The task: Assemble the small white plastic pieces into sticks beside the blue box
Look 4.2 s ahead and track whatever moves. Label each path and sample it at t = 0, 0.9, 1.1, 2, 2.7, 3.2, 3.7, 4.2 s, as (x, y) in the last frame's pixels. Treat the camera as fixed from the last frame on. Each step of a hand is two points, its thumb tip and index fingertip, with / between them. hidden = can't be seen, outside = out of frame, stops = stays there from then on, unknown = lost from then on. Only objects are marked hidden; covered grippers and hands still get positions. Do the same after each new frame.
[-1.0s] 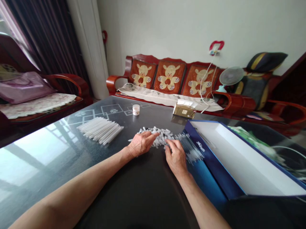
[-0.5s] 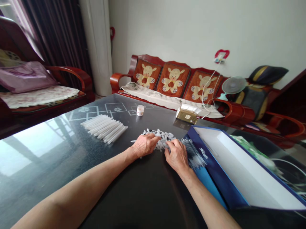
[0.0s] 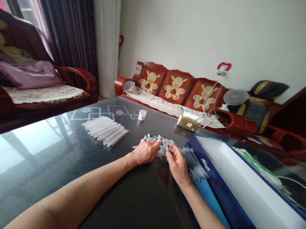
translucent white pen barrel: (147, 145) (151, 150) (149, 148) (138, 138) (148, 142) (150, 145) stops
small white plastic cap: (169, 145) (167, 152) (170, 152) hidden hidden hidden hidden hidden
left hand: (159, 149)/(162, 144) (162, 154)/(163, 152) (159, 151)/(161, 148) (146, 134)/(148, 131) (157, 146)/(160, 142) (159, 149)/(162, 146) stops
right hand: (168, 152)/(168, 146) (169, 153)/(168, 150) (173, 153)/(171, 150) (147, 155)/(142, 155) (166, 148)/(167, 147) (164, 150)/(163, 148) stops

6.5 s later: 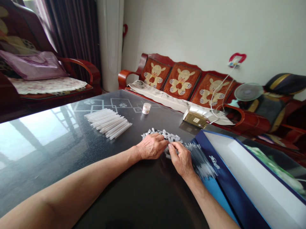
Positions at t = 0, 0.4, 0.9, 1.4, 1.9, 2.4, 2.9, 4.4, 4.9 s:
translucent white pen barrel: (155, 140) (157, 126) (143, 117) (156, 133) (159, 137) (160, 139) (160, 142) (167, 140) (236, 156)
small white plastic cap: hidden hidden hidden (168, 156) (174, 141) (170, 142) (169, 144) hidden hidden
left hand: (166, 146)/(168, 144) (164, 128)/(162, 135) (145, 119)/(147, 116) (161, 138)/(157, 138) (162, 143)/(167, 137) (163, 144)/(167, 140) (162, 146)/(163, 147) (164, 143)/(171, 138) (157, 136)/(165, 132)
right hand: (171, 145)/(169, 148) (174, 142)/(172, 144) (154, 159)/(147, 154) (171, 157)/(169, 157) (175, 141)/(176, 138) (172, 142)/(172, 141) (172, 144)/(169, 143) (174, 145)/(170, 145) (243, 161)/(240, 163)

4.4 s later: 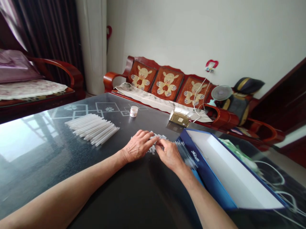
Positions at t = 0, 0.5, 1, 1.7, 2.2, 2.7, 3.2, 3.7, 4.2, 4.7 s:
translucent white pen barrel: (154, 141) (213, 149) hidden hidden hidden hidden hidden hidden hidden hidden
translucent white pen barrel: (133, 156) (133, 156) (133, 156) (133, 151) (140, 145) (148, 150) (145, 146) (145, 146) (146, 145) (149, 144)
thin pen refill: hidden hidden hidden hidden hidden (174, 151) (174, 131) (179, 137) (167, 141) (164, 139)
left hand: (151, 144)/(157, 138) (144, 138)/(151, 133) (130, 129)/(131, 130) (131, 156)/(133, 159) (149, 149)/(152, 148) (159, 153)/(159, 151) (159, 148)/(157, 147) (158, 145)/(156, 145) (159, 147)/(158, 145) (155, 146)/(162, 138)
right hand: (160, 145)/(157, 145) (218, 152)/(215, 154) unknown

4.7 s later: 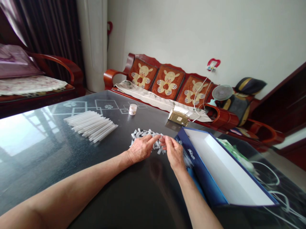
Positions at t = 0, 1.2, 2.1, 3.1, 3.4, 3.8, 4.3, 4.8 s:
translucent white pen barrel: (145, 141) (145, 144) (132, 125) (132, 131) (132, 130) (134, 131) (141, 139) (141, 140)
left hand: (151, 144)/(159, 136) (155, 146)/(157, 142) (135, 124)/(136, 120) (138, 128)/(139, 126) (137, 128)/(139, 125) (139, 128)/(141, 126) (151, 141)/(153, 136) (152, 144)/(153, 141)
right hand: (167, 138)/(163, 137) (164, 140)/(164, 139) (157, 140)/(154, 134) (151, 151)/(148, 146) (143, 147)/(140, 146) (137, 146)/(136, 147) (158, 140)/(157, 137) (156, 142)/(155, 139)

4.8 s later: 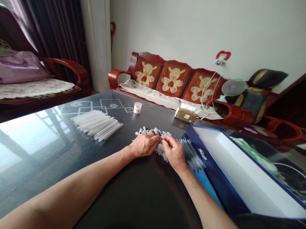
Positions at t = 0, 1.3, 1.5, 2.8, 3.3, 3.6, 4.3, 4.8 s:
translucent white pen barrel: (147, 139) (147, 139) (148, 139) (148, 140) (148, 140) (149, 140) (146, 126) (149, 128)
left hand: (158, 143)/(159, 139) (160, 144)/(161, 141) (160, 145)/(161, 142) (159, 145)/(160, 142) (159, 146)/(160, 143) (161, 144)/(162, 139) (148, 125)/(150, 120) (150, 129)/(150, 128)
right hand: (163, 141)/(162, 137) (165, 140)/(163, 143) (166, 140)/(163, 145) (165, 142)/(164, 144) (164, 141)/(164, 147) (165, 140)/(165, 146) (158, 145)/(155, 143) (150, 150)/(148, 148)

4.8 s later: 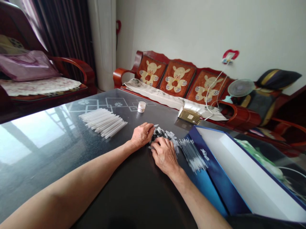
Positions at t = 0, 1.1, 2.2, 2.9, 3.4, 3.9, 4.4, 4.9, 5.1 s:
translucent white pen barrel: (153, 127) (157, 137) (163, 140) (208, 129) (215, 152) hidden hidden hidden hidden
left hand: (154, 128)/(154, 127) (162, 140)/(164, 136) (159, 141)/(164, 139) (156, 135)/(165, 127) (156, 135)/(163, 130) (146, 131)/(149, 131) (123, 136)/(125, 133) (129, 131)/(127, 132) (132, 129)/(129, 131)
right hand: (153, 149)/(151, 147) (168, 137)/(169, 135) (168, 138)/(166, 139) (215, 138)/(212, 137) (216, 147)/(217, 148) (201, 145)/(197, 140) (175, 158)/(169, 153) stops

